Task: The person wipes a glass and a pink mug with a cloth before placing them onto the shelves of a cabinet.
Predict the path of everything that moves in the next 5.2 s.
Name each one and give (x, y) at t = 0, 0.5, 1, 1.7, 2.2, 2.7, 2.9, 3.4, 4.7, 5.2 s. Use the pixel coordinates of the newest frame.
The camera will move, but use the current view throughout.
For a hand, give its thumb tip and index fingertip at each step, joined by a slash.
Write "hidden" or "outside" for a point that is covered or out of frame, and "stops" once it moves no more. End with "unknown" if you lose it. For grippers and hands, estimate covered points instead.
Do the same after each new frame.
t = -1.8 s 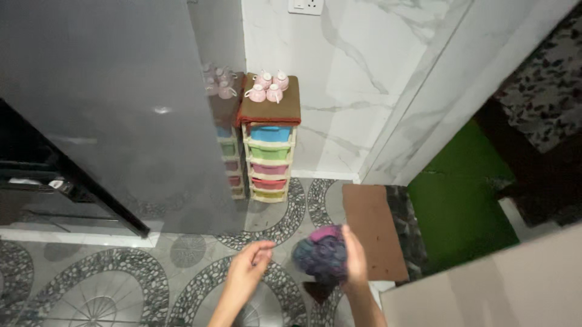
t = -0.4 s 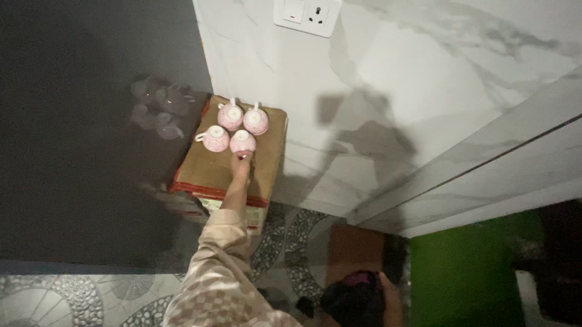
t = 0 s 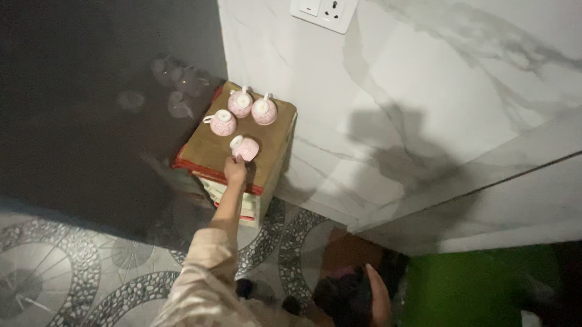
pink mug: (245, 148) (288, 250) outside outside outside outside outside hidden outside outside
purple patterned cloth: (344, 295) (290, 264) outside outside outside outside outside outside outside outside
left hand: (241, 149)/(238, 154) (263, 257)/(264, 251) (242, 287)/(263, 280) outside outside outside outside outside outside outside
right hand: (362, 283)/(371, 263) (326, 236)/(303, 225) (318, 318)/(281, 282) outside outside outside outside outside outside outside

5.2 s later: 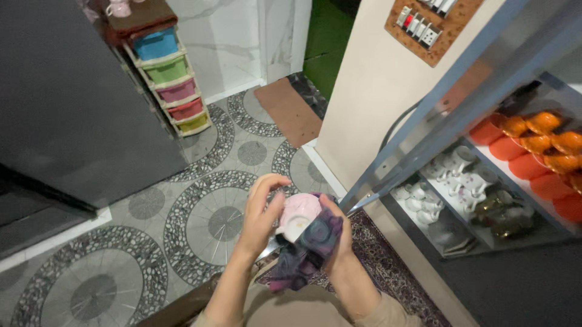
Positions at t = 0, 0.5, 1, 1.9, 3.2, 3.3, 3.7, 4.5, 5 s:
pink mug: (299, 214) (299, 258) (351, 268) (443, 256) (414, 279) (415, 268) (494, 304) (448, 283) (401, 239)
purple patterned cloth: (307, 250) (291, 281) (326, 292) (414, 302) (471, 281) (490, 296) outside (455, 309) (449, 235)
left hand: (279, 192)/(282, 192) (288, 250)/(305, 240) (372, 296)/(377, 265) (445, 241)/(447, 238) (397, 249)/(402, 273) (409, 252)/(397, 271) outside (452, 298)/(434, 314) (400, 237)/(391, 257)
right hand: (322, 200)/(302, 198) (289, 279)/(289, 255) (335, 296)/(336, 276) (422, 282)/(414, 254) (490, 266)/(476, 255) (506, 307)/(500, 278) outside/(536, 296) (446, 250)/(407, 229) (434, 263)/(423, 234)

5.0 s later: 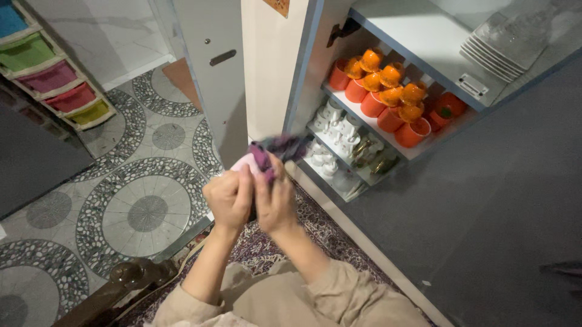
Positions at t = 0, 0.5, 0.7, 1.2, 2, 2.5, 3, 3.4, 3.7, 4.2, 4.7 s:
pink mug: (246, 167) (254, 208) (256, 210) (281, 184) (236, 194) (213, 192) (199, 182) (227, 193) (232, 190) (249, 199) (250, 197)
purple patterned cloth: (276, 153) (275, 222) (272, 226) (273, 215) (220, 241) (256, 168) (213, 198) (235, 232) (244, 217) (262, 220) (264, 217)
left hand: (240, 164)/(241, 186) (249, 176)/(259, 179) (254, 175)/(261, 181) (275, 181)/(275, 172) (221, 176)/(233, 175) (188, 180)/(205, 170) (185, 178)/(202, 169) (214, 178)/(214, 173) (212, 174)/(222, 172) (234, 182)/(245, 171) (236, 179)/(237, 158)
right hand: (260, 178)/(258, 157) (266, 208)/(267, 193) (258, 226)/(258, 206) (305, 188)/(278, 178) (234, 219)/(222, 200) (256, 153)/(283, 128) (216, 218)/(229, 187) (235, 207)/(222, 187) (223, 228)/(231, 187) (252, 199)/(250, 187) (265, 187)/(254, 184)

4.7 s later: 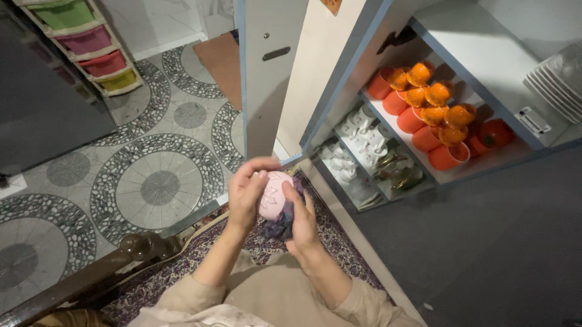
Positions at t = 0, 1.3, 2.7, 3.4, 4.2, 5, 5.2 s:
pink mug: (275, 194) (287, 200) (269, 181) (292, 192) (288, 190) (289, 174) (282, 156)
purple patterned cloth: (285, 216) (300, 229) (318, 191) (309, 196) (312, 188) (324, 171) (285, 178)
left hand: (265, 175)/(269, 154) (278, 172)/(294, 180) (266, 173)/(267, 188) (291, 189)/(285, 204) (289, 196)/(285, 213) (273, 179)/(285, 173) (275, 186)/(282, 176)
right hand: (290, 187)/(279, 181) (315, 199)/(297, 189) (333, 197)/(333, 173) (306, 204)/(319, 190) (316, 192)/(307, 180) (317, 183)/(329, 167) (272, 202)/(286, 176)

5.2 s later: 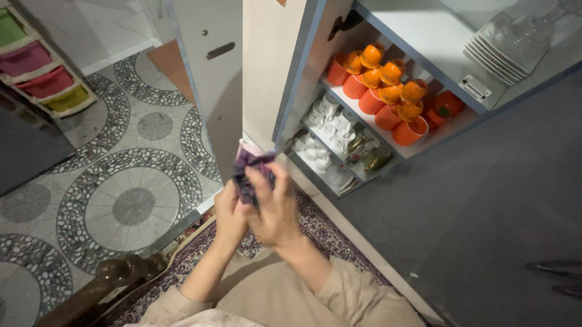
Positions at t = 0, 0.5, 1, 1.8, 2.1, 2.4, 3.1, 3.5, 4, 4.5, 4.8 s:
pink mug: (247, 153) (230, 156) (235, 149) (276, 188) (301, 194) (323, 198) (380, 152) (393, 138) (415, 121) (437, 103) (409, 120)
purple patterned cloth: (252, 174) (238, 179) (246, 165) (299, 210) (322, 186) (343, 211) (433, 174) (400, 153) (443, 98) (422, 133) (453, 108)
left hand: (245, 184)/(252, 173) (228, 187)/(230, 169) (230, 174)/(235, 168) (275, 223)/(279, 221) (304, 225)/(302, 202) (323, 203)/(326, 196) (368, 158)/(374, 152) (386, 147)/(373, 152) (417, 85)/(419, 88) (428, 83)/(427, 94) (423, 104)/(414, 111)
right hand: (243, 201)/(252, 172) (238, 187)/(238, 174) (239, 195)/(243, 167) (308, 178)/(289, 173) (321, 195)/(323, 185) (329, 220)/(349, 209) (408, 183)/(446, 174) (373, 179)/(415, 158) (396, 139)/(441, 94) (425, 124)/(453, 87) (403, 138)/(454, 108)

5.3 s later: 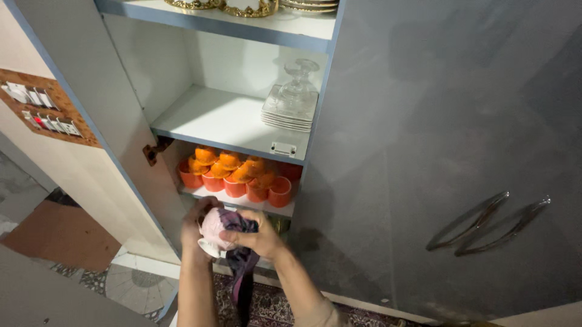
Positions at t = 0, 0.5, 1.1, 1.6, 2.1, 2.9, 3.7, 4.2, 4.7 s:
pink mug: (216, 230) (226, 229) (212, 242) (213, 237) (228, 235) (189, 254) (137, 262) (158, 258) (176, 256)
purple patterned cloth: (241, 247) (237, 265) (218, 292) (217, 278) (232, 266) (214, 287) (160, 252) (184, 253) (198, 257)
left hand: (202, 201)/(209, 201) (212, 215)/(222, 209) (202, 224)/(213, 216) (193, 227)/(208, 212) (215, 218)/(221, 212) (163, 235)/(183, 231) (140, 245)/(139, 267) (167, 254)/(153, 278) (179, 254)/(170, 273)
right hand: (222, 236)/(225, 223) (237, 221)/(228, 214) (222, 233)/(209, 230) (232, 232)/(215, 225) (225, 253)/(228, 229) (200, 236)/(180, 235) (163, 258)/(162, 236) (175, 246)/(179, 231) (186, 241)/(196, 241)

